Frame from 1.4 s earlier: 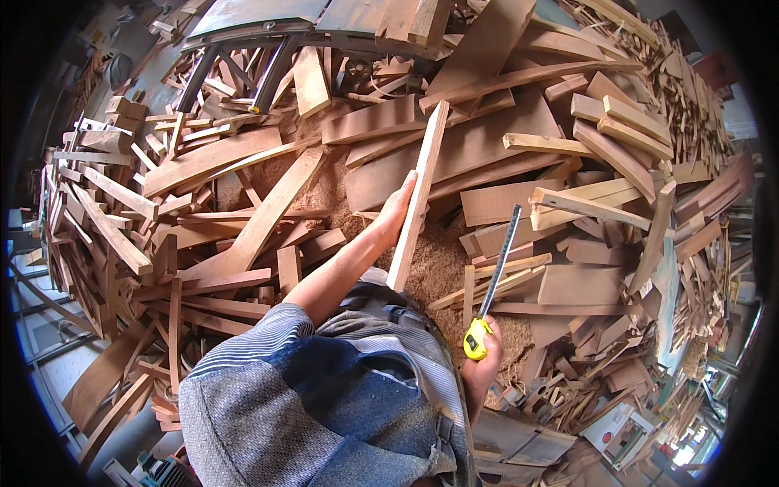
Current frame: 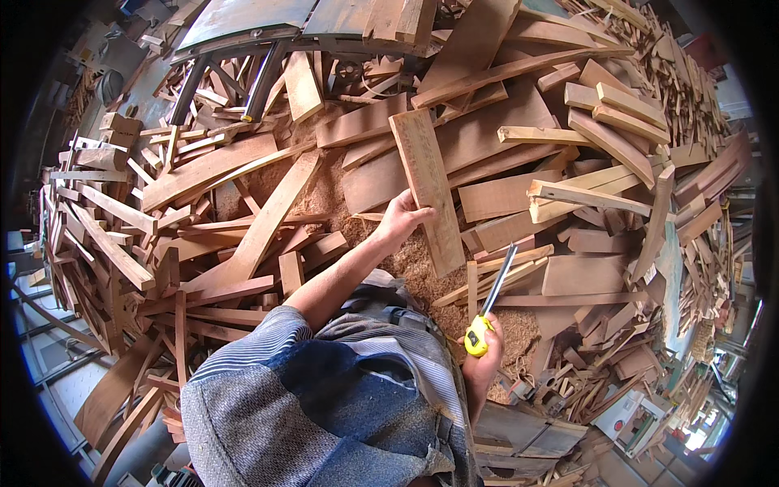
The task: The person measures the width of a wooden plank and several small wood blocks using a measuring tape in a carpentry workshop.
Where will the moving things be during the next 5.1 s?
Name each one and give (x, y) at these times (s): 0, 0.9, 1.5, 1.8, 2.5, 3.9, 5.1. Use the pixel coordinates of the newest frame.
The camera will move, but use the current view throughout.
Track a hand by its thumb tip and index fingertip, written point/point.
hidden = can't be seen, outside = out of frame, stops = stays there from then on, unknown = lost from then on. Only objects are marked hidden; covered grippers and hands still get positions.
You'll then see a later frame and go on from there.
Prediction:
short wooden plank: (427, 191) (422, 200) (430, 199) (447, 196) (495, 274) (502, 263) (477, 235)
yellow tape measure: (477, 337) (477, 333) (476, 336) (496, 330) (589, 244) (574, 369) (511, 368)
left hand: (434, 210)/(434, 195) (426, 212)/(426, 198) (428, 205)/(431, 193) (422, 178)/(466, 201) (487, 250)/(503, 285) (485, 236)/(513, 276) (468, 200)/(506, 235)
right hand: (491, 332)/(485, 315) (491, 327)/(488, 310) (490, 332)/(485, 315) (514, 327)/(508, 303) (577, 240)/(586, 227) (564, 371)/(585, 349) (504, 373)/(515, 349)

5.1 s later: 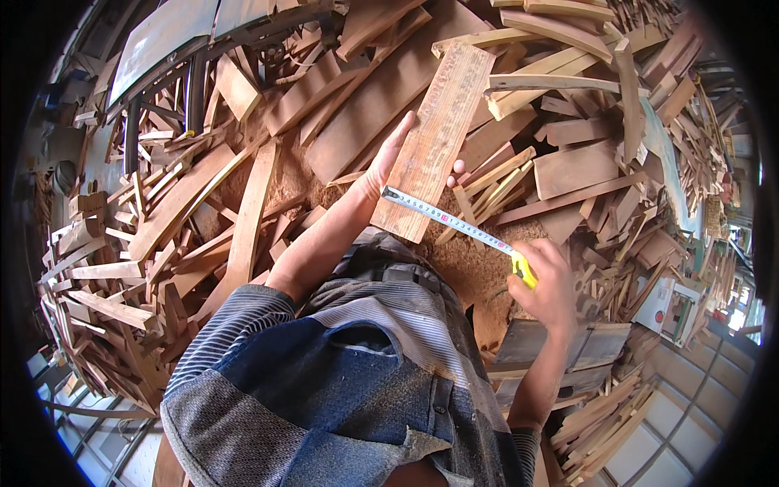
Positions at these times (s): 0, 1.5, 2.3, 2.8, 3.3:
short wooden plank: (435, 140) (458, 177) (397, 173) (370, 168) (381, 168)
yellow tape measure: (523, 269) (511, 286) hidden hidden hidden
left hand: (412, 110)/(464, 131) (444, 157)/(480, 175) (390, 154)/(408, 167) (364, 148)/(382, 161) (385, 166)/(383, 170)
right hand: (517, 277)/(520, 247) (516, 275)/(511, 268) (468, 260)/(476, 261) (452, 243)/(462, 247) (448, 252)/(457, 255)

